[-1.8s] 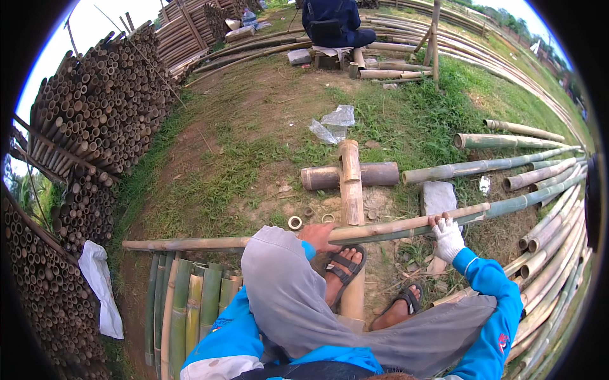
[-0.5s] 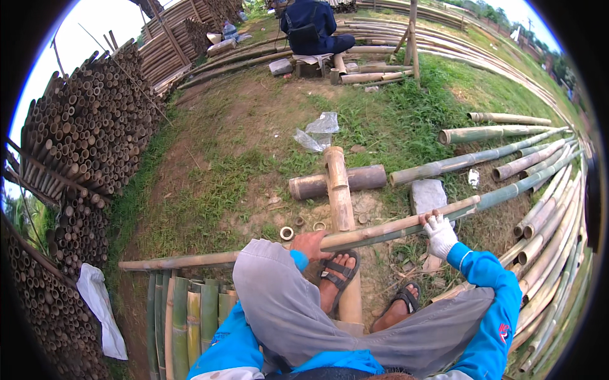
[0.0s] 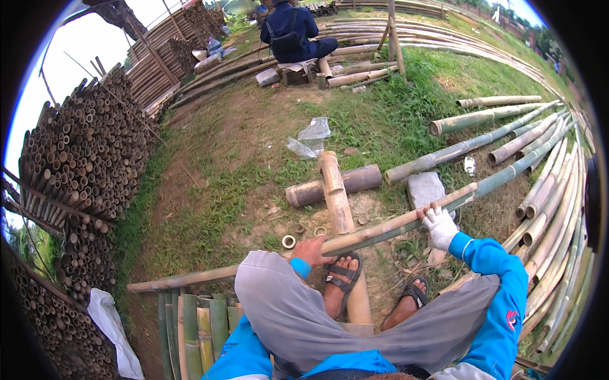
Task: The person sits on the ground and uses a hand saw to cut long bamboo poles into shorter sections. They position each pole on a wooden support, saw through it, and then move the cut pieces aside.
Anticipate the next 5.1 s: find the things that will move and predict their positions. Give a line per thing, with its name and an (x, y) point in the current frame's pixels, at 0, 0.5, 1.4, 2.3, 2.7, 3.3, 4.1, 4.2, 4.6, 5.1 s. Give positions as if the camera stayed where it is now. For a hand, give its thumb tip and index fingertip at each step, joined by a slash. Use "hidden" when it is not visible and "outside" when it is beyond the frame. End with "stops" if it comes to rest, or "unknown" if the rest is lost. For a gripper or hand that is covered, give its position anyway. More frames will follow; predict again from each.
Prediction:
thin tan bamboo measuring stick: (329, 247) (330, 246) (330, 247) (338, 243) (336, 245) (340, 242) (339, 242) (338, 242) (339, 243) (328, 247)

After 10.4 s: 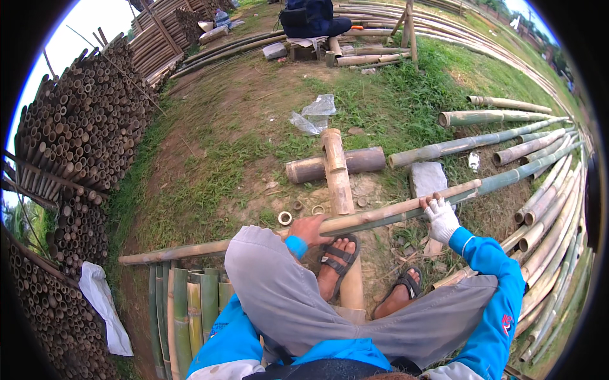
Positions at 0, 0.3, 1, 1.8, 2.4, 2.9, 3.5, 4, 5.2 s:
thin tan bamboo measuring stick: (328, 226) (327, 225) (327, 225) (330, 226) (330, 225) (329, 225) (330, 226) (330, 224) (301, 234)
long green bamboo pole: (498, 181) (498, 182) (497, 182) (498, 186) (497, 184) (495, 183) (497, 188) (495, 183) (468, 177)
right hand: (430, 226)/(424, 198) (430, 226)/(424, 199) (430, 225)/(422, 200) (430, 225)/(423, 202) (428, 225)/(421, 199) (429, 225)/(422, 199) (429, 226)/(421, 202) (434, 222)/(428, 194) (391, 223)/(382, 209)

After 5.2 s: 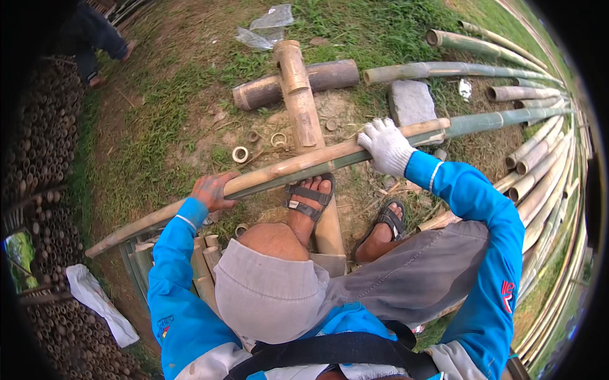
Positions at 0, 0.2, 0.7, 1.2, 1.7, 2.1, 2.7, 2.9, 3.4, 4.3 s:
thin tan bamboo measuring stick: (266, 174) (264, 175) (241, 185) (256, 175) (323, 146) (369, 129) (287, 101) (365, 133) (253, 183) (258, 183)
long green bamboo pole: (476, 123) (448, 140) (438, 142) (426, 145) (430, 138) (433, 134) (444, 147) (425, 132) (430, 141) (443, 141)
hand saw with yellow and black handle: hidden hidden hidden hidden (409, 284) (397, 279) (396, 291) (410, 312) (444, 223) (417, 166)
left hand: (236, 202)/(240, 172) (203, 210)/(201, 184) (209, 207)/(204, 180) (286, 184)/(289, 155) unknown
right hand: (376, 159)/(365, 141) (323, 165)/(314, 154) (350, 163)/(346, 145) (428, 160)/(428, 142) (383, 264)/(392, 259) (374, 296)/(383, 301) (369, 312)/(382, 313) (388, 347)/(398, 344) (437, 274)/(445, 262) (411, 219)/(420, 201)

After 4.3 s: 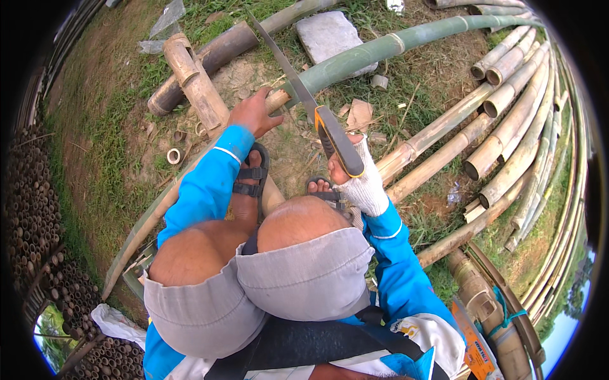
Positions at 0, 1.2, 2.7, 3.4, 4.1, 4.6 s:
thin tan bamboo measuring stick: (176, 188) (178, 190) (184, 192) (190, 175) (198, 168) (195, 172)
long green bamboo pole: (357, 59) (349, 61) (343, 64) (336, 66) (347, 63) (349, 63)
hand saw with yellow and black handle: (309, 103) (296, 102) (334, 123) (316, 125) (327, 125) (326, 126)
left hand: (282, 118)/(267, 88) (285, 120)/(271, 93) (260, 134)/(259, 102) (286, 119)/(265, 90) (288, 115)/(272, 92) (290, 115)/(274, 92)
right hand: (330, 164)/(337, 139) (330, 153)/(331, 123) (345, 186)/(359, 158) (338, 181)/(340, 158) (367, 180)/(367, 167) (365, 178)/(361, 166)

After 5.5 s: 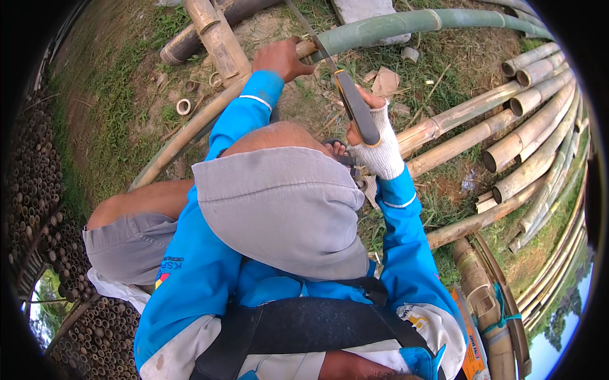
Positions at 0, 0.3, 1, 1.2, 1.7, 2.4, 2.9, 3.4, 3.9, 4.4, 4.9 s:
hand saw with yellow and black handle: (331, 65) (353, 114) (356, 106) (356, 87) (363, 94) (352, 90) (338, 86) (339, 94) (341, 94) (346, 95) (351, 88)
left hand: (313, 69)/(298, 42) (315, 74)/(298, 48) (320, 70)/(298, 39) (311, 59)/(296, 41) (291, 41)/(286, 44) (306, 57)/(293, 42) (307, 56)/(298, 42) (307, 56)/(296, 42) (303, 55)/(296, 51) (301, 48)/(289, 41) (307, 58)/(295, 44)
right hand: (353, 128)/(360, 92) (370, 176)/(382, 149) (375, 184)/(389, 159) (379, 161)/(399, 134) (372, 161)/(400, 135) (363, 160)/(375, 135) (352, 157)/(369, 131) (354, 168)/(369, 140) (348, 172)/(369, 142) (353, 171)/(373, 144) (360, 161)/(378, 136)

